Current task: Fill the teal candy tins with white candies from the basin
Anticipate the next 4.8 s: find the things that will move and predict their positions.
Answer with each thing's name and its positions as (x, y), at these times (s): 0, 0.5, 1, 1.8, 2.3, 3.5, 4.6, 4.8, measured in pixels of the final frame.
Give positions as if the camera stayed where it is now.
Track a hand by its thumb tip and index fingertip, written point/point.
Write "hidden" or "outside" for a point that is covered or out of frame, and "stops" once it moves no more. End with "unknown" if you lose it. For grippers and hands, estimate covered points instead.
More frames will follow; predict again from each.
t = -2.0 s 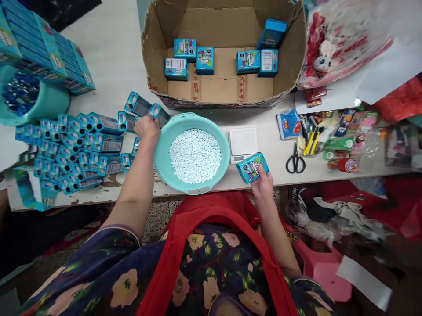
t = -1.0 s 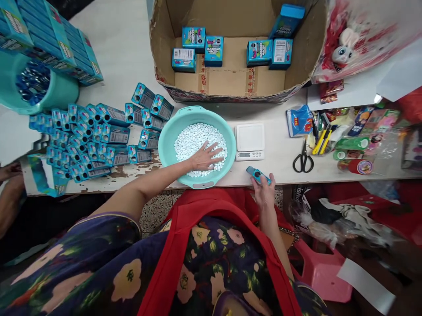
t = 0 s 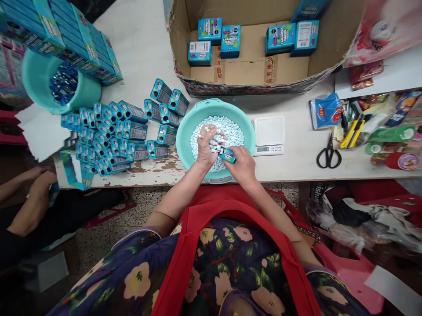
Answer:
left hand: (222, 132)/(224, 134) (224, 127)/(222, 130) (222, 121)/(222, 130) (224, 124)/(224, 131) (221, 125)/(225, 133) (218, 132)/(214, 134) (223, 123)/(224, 130) (225, 124)/(226, 133)

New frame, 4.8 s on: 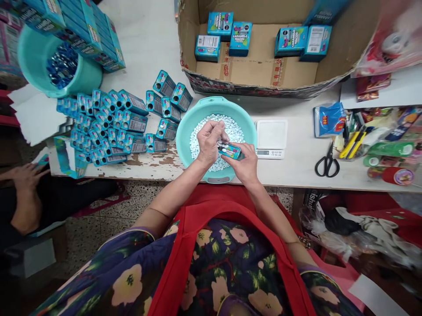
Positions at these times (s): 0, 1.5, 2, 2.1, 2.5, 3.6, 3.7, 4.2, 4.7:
teal candy tin: (230, 151) (237, 146) (244, 142) (263, 140) (274, 127) (278, 126) stops
teal candy tin: (291, 40) (291, 40) (291, 40) (291, 40) (291, 40) (226, 162) (231, 159) (240, 151) (229, 148)
left hand: (229, 122)/(228, 132) (229, 133)/(228, 137) (228, 136)/(229, 134) (228, 144)/(229, 138) (293, 54)/(290, 36) (223, 149)/(218, 141) (218, 151)/(210, 141) (232, 145)/(229, 146) (228, 124)/(222, 124)
right hand: (231, 156)/(236, 147) (239, 155)/(246, 143) (247, 155)/(254, 141) (268, 149)/(276, 137) (280, 134)/(288, 125) (233, 173)/(239, 160) (237, 168)/(247, 158) (245, 158)/(255, 150) (228, 153)/(234, 145)

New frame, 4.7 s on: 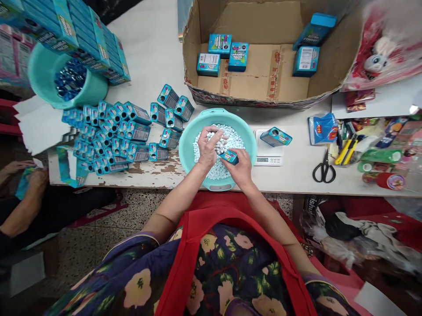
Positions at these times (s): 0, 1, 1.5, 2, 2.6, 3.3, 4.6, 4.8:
teal candy tin: (229, 157) (230, 154) (230, 153) (243, 150) (233, 154) (229, 157) (234, 157) (236, 158)
left hand: (231, 136)/(225, 136) (231, 136)/(229, 137) (233, 138)/(231, 138) (242, 153)/(240, 144) (226, 147)/(224, 148) (232, 135)/(225, 134) (232, 130)/(231, 142) (230, 135)/(230, 139)
right hand: (230, 163)/(235, 155) (232, 161)/(237, 152) (232, 159)/(236, 151) (248, 157)/(255, 148) (237, 161)/(242, 153) (232, 162)/(237, 155) (235, 163)/(239, 154) (237, 166)/(243, 155)

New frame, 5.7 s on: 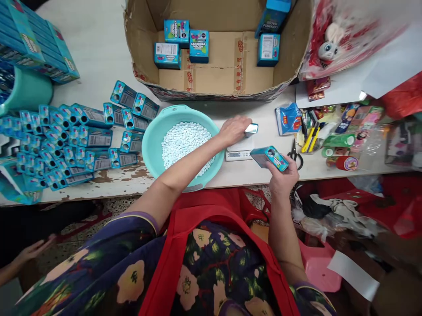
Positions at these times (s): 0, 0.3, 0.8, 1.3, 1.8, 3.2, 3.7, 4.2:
teal candy tin: (249, 129) (161, 142) (129, 171) (129, 171) (129, 171) (129, 171) hidden hidden
teal candy tin: (270, 159) (248, 136) (245, 133) (245, 133) (249, 149) (136, 180) (110, 165) hidden
left hand: (252, 136)/(260, 129) (177, 157)/(164, 141) (140, 178)/(127, 174) (232, 136)/(234, 126) (242, 150)/(249, 140) (141, 188)/(135, 182) (126, 168)/(114, 165) (139, 145)/(126, 137)
right hand: (274, 166)/(288, 159) (251, 143)/(261, 134) (278, 153)/(283, 149) (280, 165)/(284, 163) (249, 160)/(261, 146) (270, 50)/(286, 40) (254, 57)/(279, 37) unknown

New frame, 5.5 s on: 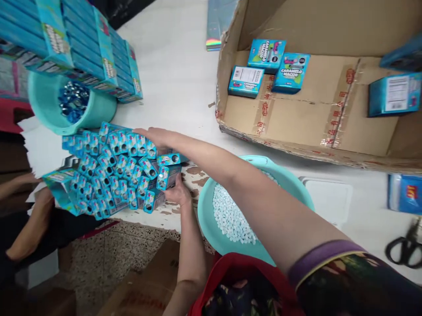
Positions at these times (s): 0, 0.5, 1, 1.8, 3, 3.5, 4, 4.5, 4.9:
teal candy tin: (246, 82) (246, 82) (246, 82) (271, 94) (303, 233) (272, 232) (279, 236) stops
bunch of teal candy tins: (115, 169) (116, 167) (107, 173) (116, 173) stops
left hand: (184, 178)/(172, 185) (188, 187)/(183, 180) (183, 179)/(184, 171) (294, 106)/(281, 88) (271, 214)/(264, 210) (280, 222)/(272, 219) (308, 239)/(289, 232) (303, 228)/(291, 225) (304, 230)/(293, 226)

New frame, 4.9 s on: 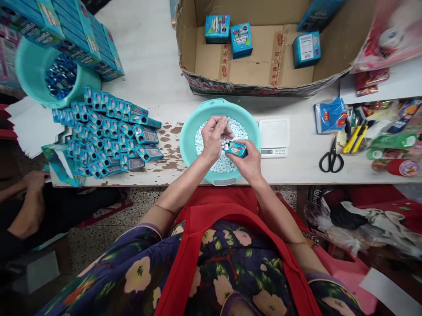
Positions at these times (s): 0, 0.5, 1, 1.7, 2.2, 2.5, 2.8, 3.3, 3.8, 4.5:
teal candy tin: (235, 148) (246, 149) (247, 145) (230, 148) (236, 150) (237, 151) (238, 150) (240, 151) (252, 143) (241, 141)
left hand: (234, 119)/(234, 128) (233, 126)/(234, 130) (232, 159)/(233, 156) (224, 121)/(223, 131) (232, 117)/(232, 128) (234, 118)/(235, 129) (241, 120)/(237, 133) (241, 114)/(242, 128) (225, 117)/(230, 129) (235, 113)/(235, 119)
right hand: (235, 157)/(240, 147) (245, 157)/(253, 146) (247, 152)/(256, 142) (229, 156)/(235, 147) (235, 157)/(241, 147) (237, 157)/(242, 148) (237, 157)/(243, 148) (243, 160)/(248, 148) (255, 154)/(261, 140) (243, 149)/(247, 139)

